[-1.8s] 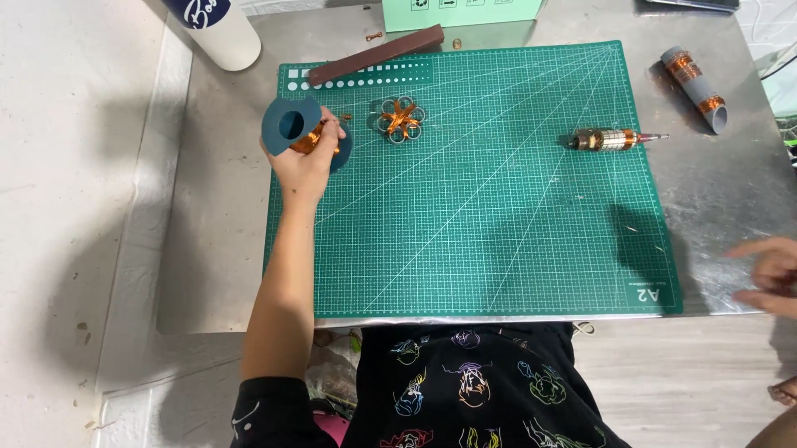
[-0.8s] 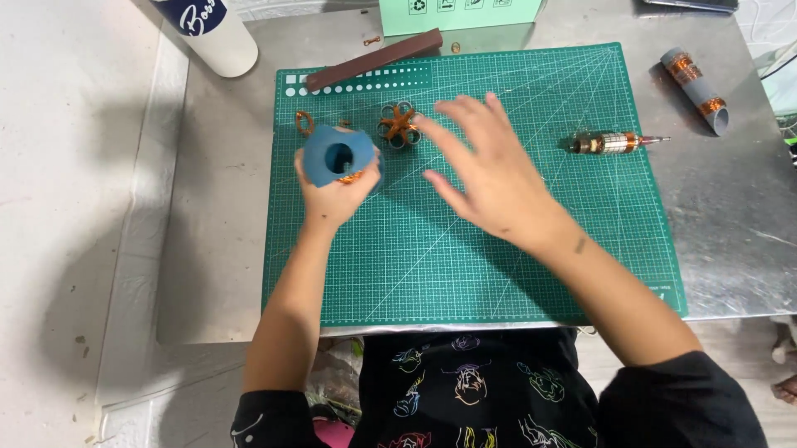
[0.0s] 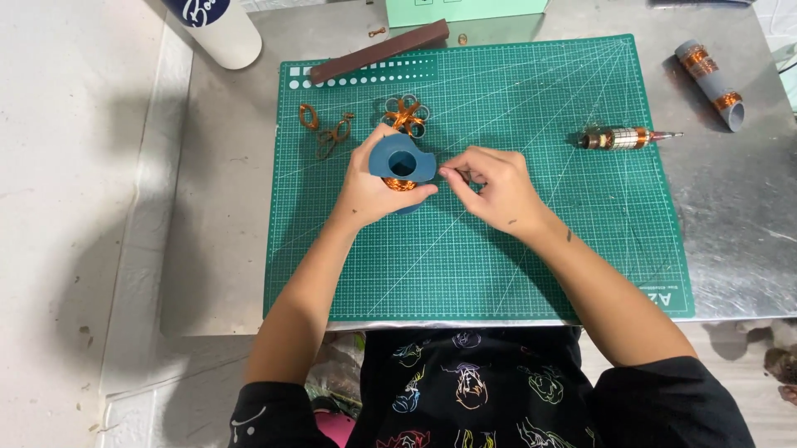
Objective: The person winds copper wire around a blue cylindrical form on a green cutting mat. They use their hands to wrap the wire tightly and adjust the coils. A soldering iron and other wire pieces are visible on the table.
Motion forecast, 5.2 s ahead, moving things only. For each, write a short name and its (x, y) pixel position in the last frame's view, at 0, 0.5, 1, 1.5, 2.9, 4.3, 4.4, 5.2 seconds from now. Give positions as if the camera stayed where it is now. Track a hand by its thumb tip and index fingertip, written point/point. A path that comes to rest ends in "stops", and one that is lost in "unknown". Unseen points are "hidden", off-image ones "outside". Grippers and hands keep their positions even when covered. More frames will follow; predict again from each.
blue spool of copper wire: (401, 174) (409, 168) (404, 179) (398, 174) (404, 174) (404, 178) (401, 176) (383, 164)
left hand: (430, 183)/(413, 155) (433, 171)/(431, 160) (433, 176)/(427, 174) (424, 166)/(422, 164) (433, 170)/(435, 168) (426, 187)/(426, 184) (423, 185)/(424, 186) (406, 168)/(405, 173)
right hand: (446, 170)/(443, 173) (450, 161)/(447, 163) (447, 173)/(443, 175) (451, 168)/(448, 171) (445, 175)/(442, 176) (439, 191)/(441, 168) stops

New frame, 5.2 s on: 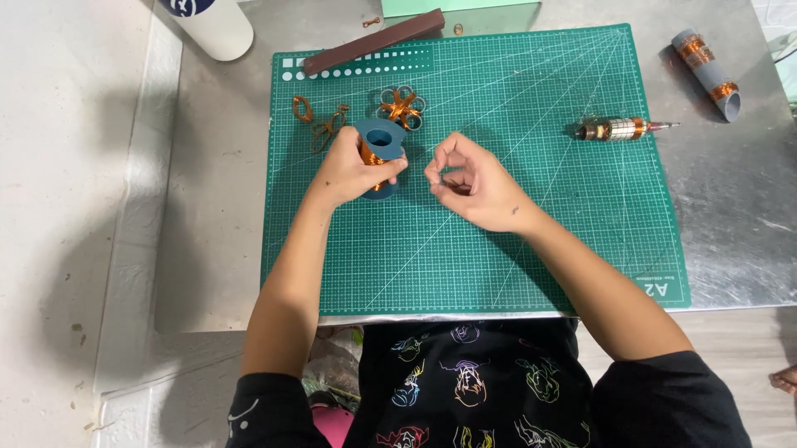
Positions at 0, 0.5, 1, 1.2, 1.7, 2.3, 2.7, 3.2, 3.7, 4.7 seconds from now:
blue spool of copper wire: (379, 157) (394, 165) (402, 172) (400, 166) (410, 203) (403, 210) (453, 153) (464, 128) (469, 122) (455, 134)
left hand: (402, 160)/(401, 166) (413, 175)/(413, 169) (424, 185)/(424, 177) (424, 173)/(424, 162) (419, 230)/(425, 216) (420, 243)/(408, 227) (400, 152)/(433, 148) (445, 164)/(447, 150) (433, 175)/(427, 161) (436, 165)/(417, 146)
right hand: (438, 187)/(439, 167) (432, 180)/(429, 169) (444, 177)/(438, 157) (448, 174)/(442, 149) (419, 207)/(401, 198) (409, 216)/(397, 205) (435, 177)/(456, 140) (447, 146)/(467, 97) (449, 141)/(467, 99) (440, 153)/(454, 109)

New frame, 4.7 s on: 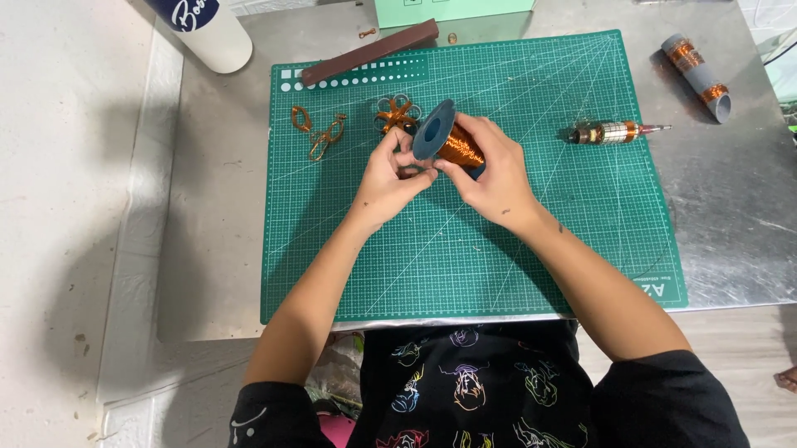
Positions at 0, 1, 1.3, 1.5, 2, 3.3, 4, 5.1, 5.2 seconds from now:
blue spool of copper wire: (451, 141) (483, 111) (463, 128) (454, 137) (464, 128) (462, 128) (467, 123) (460, 133) (460, 135)
left hand: (433, 172)/(415, 153) (436, 173)/(412, 152) (442, 169)/(412, 147) (435, 166)/(409, 145) (437, 170)/(413, 148) (438, 167)/(417, 147) (442, 172)/(420, 137) (434, 161)/(408, 128) (432, 160)/(406, 128)
right hand: (437, 160)/(449, 116) (459, 131)/(481, 89) (444, 148)/(459, 105) (436, 157)/(451, 112) (443, 149)/(459, 105) (440, 151)/(451, 109) (446, 143)/(457, 102) (441, 157)/(452, 111) (439, 158)/(451, 112)

